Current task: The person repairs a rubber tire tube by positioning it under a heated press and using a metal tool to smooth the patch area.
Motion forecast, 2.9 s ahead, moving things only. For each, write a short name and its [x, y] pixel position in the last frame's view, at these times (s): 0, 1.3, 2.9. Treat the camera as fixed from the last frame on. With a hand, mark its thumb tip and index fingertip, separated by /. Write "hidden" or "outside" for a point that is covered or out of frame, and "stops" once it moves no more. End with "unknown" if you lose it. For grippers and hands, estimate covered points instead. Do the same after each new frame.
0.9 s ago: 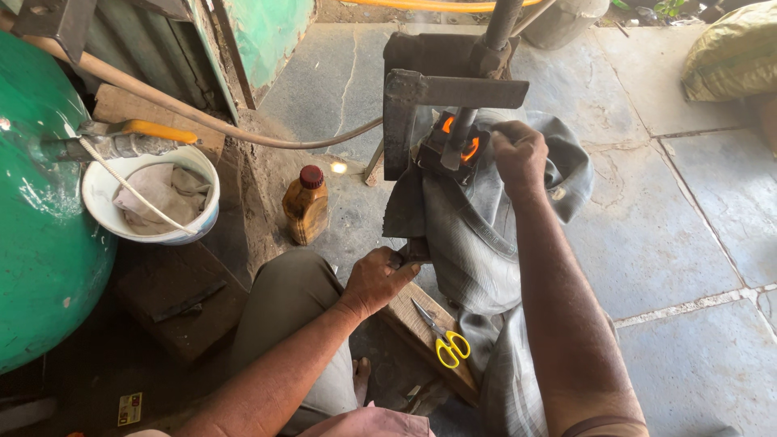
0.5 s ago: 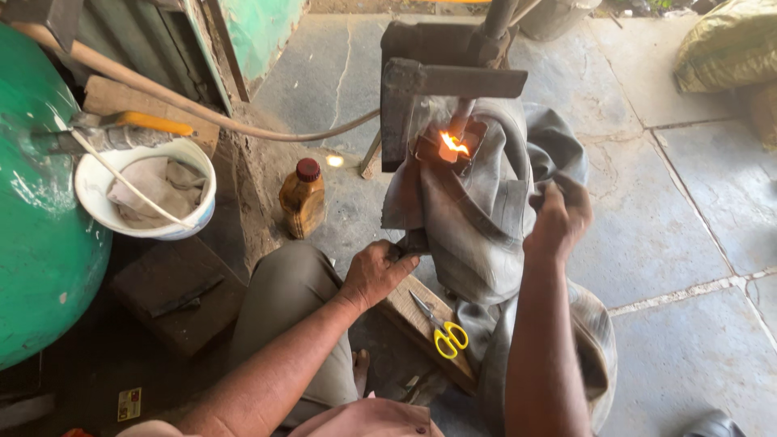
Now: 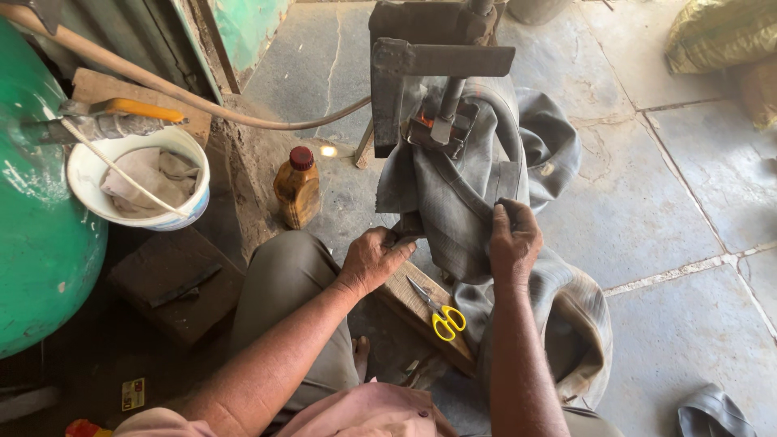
gray rubber tire tube: [467, 225] [466, 220] [497, 223]
left hand: [412, 248]/[396, 246] [427, 244]/[426, 227] [451, 249]/[434, 237]
right hand: [502, 209]/[502, 203] [488, 190]/[480, 199] [532, 192]/[535, 202]

